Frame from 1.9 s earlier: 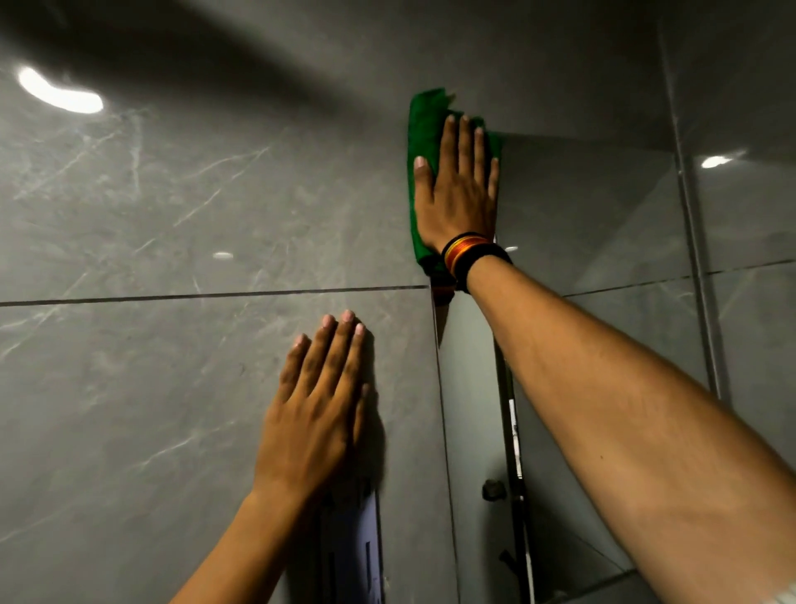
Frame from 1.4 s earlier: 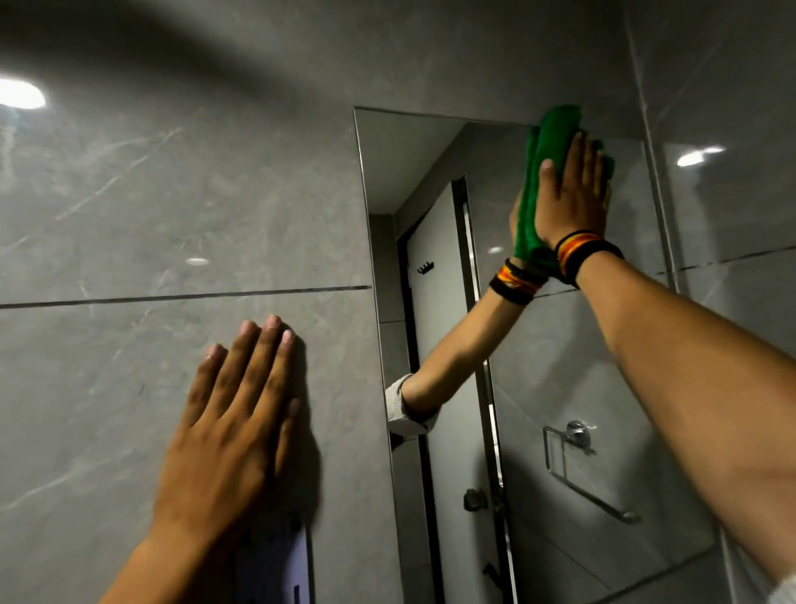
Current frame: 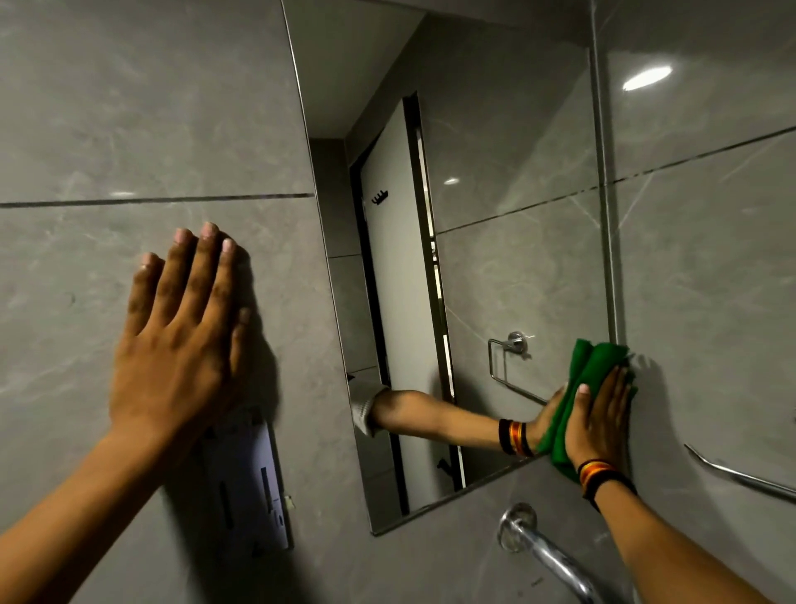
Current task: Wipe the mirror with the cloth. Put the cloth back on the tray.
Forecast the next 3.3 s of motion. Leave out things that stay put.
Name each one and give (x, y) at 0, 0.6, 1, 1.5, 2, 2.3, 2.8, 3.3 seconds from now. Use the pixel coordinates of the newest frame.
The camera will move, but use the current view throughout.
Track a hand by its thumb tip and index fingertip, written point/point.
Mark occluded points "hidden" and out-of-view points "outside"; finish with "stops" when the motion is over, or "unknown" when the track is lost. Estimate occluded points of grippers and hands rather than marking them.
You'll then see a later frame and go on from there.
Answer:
green cloth: (592, 406) (454, 428) (400, 438) (282, 170) (48, 150) (25, 447) outside outside
left hand: (243, 315)/(218, 245) (242, 312)/(216, 241) (245, 313)/(219, 240) (144, 231)/(91, 122) outside outside outside outside
right hand: (587, 389)/(616, 373) (435, 428)/(461, 383) (379, 447)/(394, 397) (280, 225)/(268, 136) (54, 202)/(23, 58) (51, 491)/(8, 389) outside outside

